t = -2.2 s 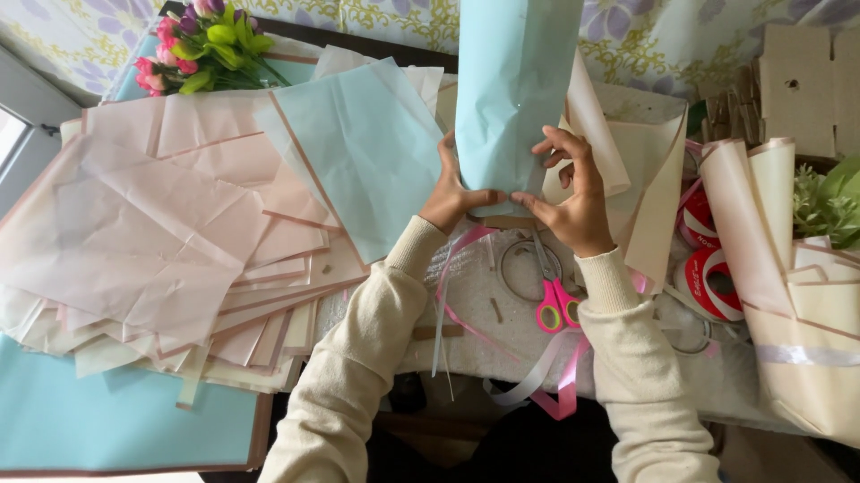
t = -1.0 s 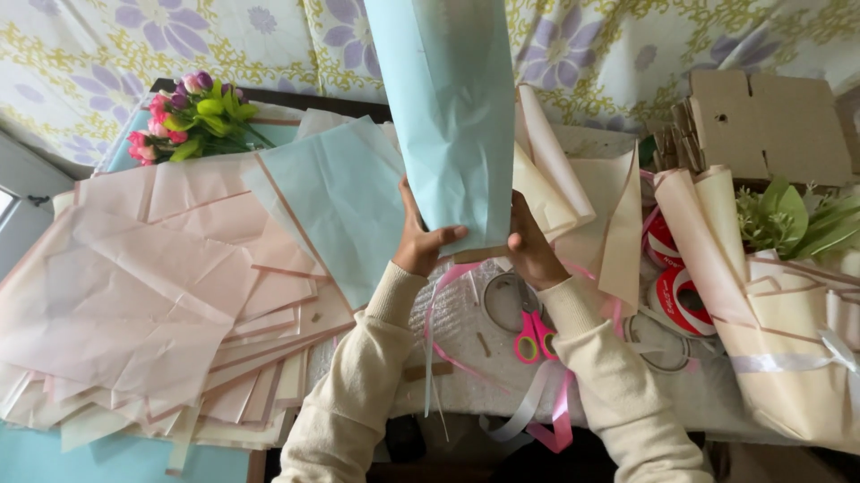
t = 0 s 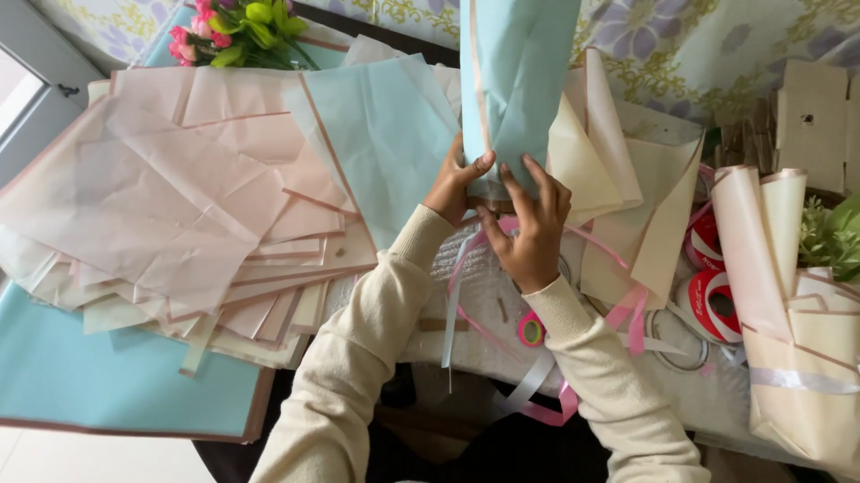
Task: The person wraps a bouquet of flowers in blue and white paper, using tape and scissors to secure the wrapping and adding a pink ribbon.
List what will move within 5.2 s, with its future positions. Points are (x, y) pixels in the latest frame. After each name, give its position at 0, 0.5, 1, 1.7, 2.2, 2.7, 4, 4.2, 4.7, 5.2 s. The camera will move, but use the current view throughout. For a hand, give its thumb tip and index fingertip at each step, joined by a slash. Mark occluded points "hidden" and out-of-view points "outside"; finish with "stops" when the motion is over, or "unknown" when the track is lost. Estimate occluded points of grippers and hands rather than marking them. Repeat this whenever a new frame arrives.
blue paper-wrapped bouquet: (515, 83) (494, 98) (502, 103) stops
pink-handled scissors: (531, 326) (531, 326) (531, 326) (620, 158) (640, 210) (594, 179) (667, 191) (672, 187) (674, 191) (652, 192)
clear tape roll: (542, 273) (542, 273) (535, 261) (597, 180) (583, 197) (574, 181) (612, 191) (612, 187) (614, 191) (604, 190)
left hand: (501, 153)/(484, 127) (497, 154)/(470, 137) (481, 165)/(481, 127) (607, 207)/(587, 202) (588, 226)/(596, 205) (580, 209)/(582, 183) (600, 232)/(616, 189) (590, 219)/(602, 203) (582, 226)/(605, 226) (575, 219)/(585, 228)
right hand: (478, 206)/(501, 168) (534, 182)/(535, 172) (501, 294)/(525, 240) (582, 174)/(580, 148) (616, 168)/(609, 149) (600, 207)/(600, 181) (585, 212)/(619, 174) (571, 226)/(627, 182) (566, 227)/(628, 184) (561, 218)/(614, 189)

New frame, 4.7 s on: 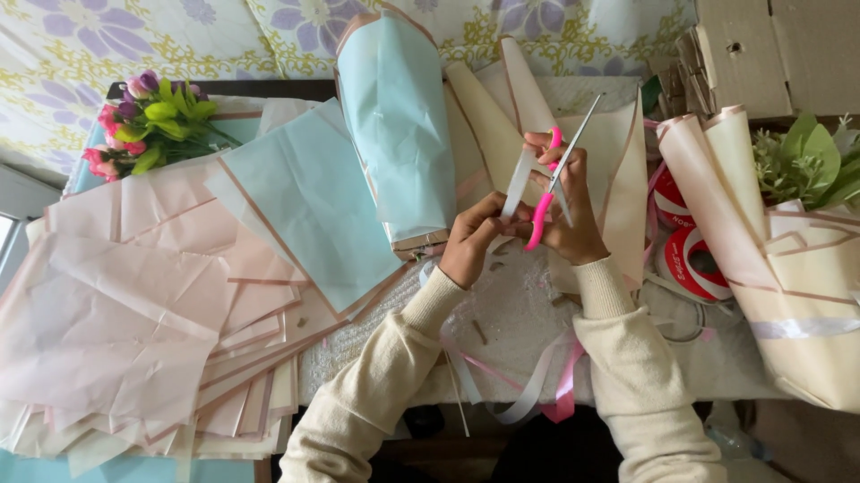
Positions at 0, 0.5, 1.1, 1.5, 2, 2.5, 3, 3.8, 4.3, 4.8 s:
pink-handled scissors: (555, 177) (538, 183) (542, 179) (540, 181) (542, 185) (532, 196) (550, 185) (535, 194) (563, 192) (609, 158)
clear tape roll: (519, 184) (513, 183) (512, 180) (511, 177) (515, 176) (510, 180) (514, 182) (510, 184) (530, 203) (564, 193)
left hand: (509, 221)/(531, 215) (504, 214)/(516, 220) (503, 215)/(518, 213) (498, 208)/(509, 215) (501, 212)/(512, 216) (502, 212)/(516, 214) (507, 220)/(527, 220) (506, 209)/(518, 219) (531, 208)/(510, 163) (541, 215)/(545, 209)
right hand: (499, 225)/(543, 166) (494, 216)/(531, 176) (499, 218)/(534, 169) (496, 208)/(533, 169) (494, 211)/(534, 171) (497, 213)/(532, 179) (499, 229)/(540, 172) (499, 217)/(532, 186) (538, 248)/(551, 178) (587, 185)/(583, 148)

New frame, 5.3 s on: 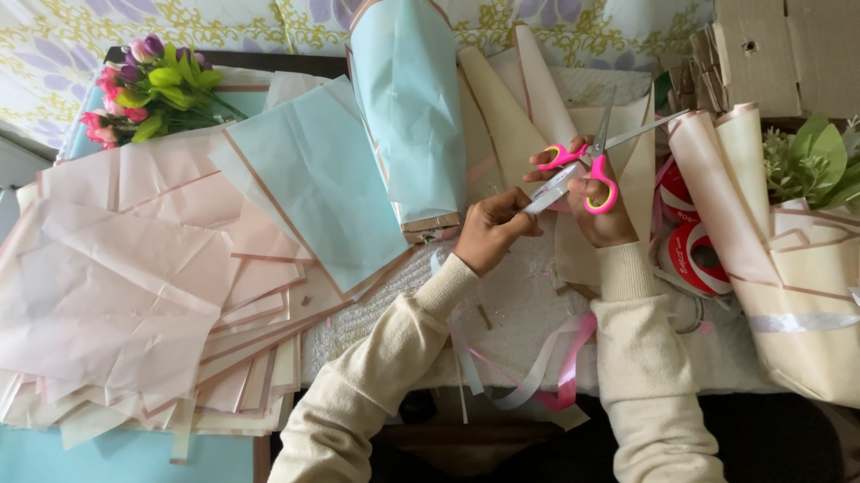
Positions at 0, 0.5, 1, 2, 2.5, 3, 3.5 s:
pink-handled scissors: (595, 156) (624, 146) (571, 172) (553, 171) (561, 171) (548, 173) (567, 171)
clear tape roll: (552, 190) (537, 181) (511, 185) (500, 188) (503, 182) (500, 186) (518, 210)
left hand: (535, 219)/(540, 220) (533, 209)/(543, 202) (528, 210)/(533, 202) (526, 216)/(528, 200) (524, 210)/(528, 198) (525, 216)/(526, 200) (538, 230)/(537, 176)
right hand: (572, 180)/(573, 151) (569, 157)/(602, 139) (532, 191)/(558, 166) (533, 193)/(547, 166) (531, 190)/(552, 166) (528, 191)/(546, 169) (534, 201)/(552, 170)

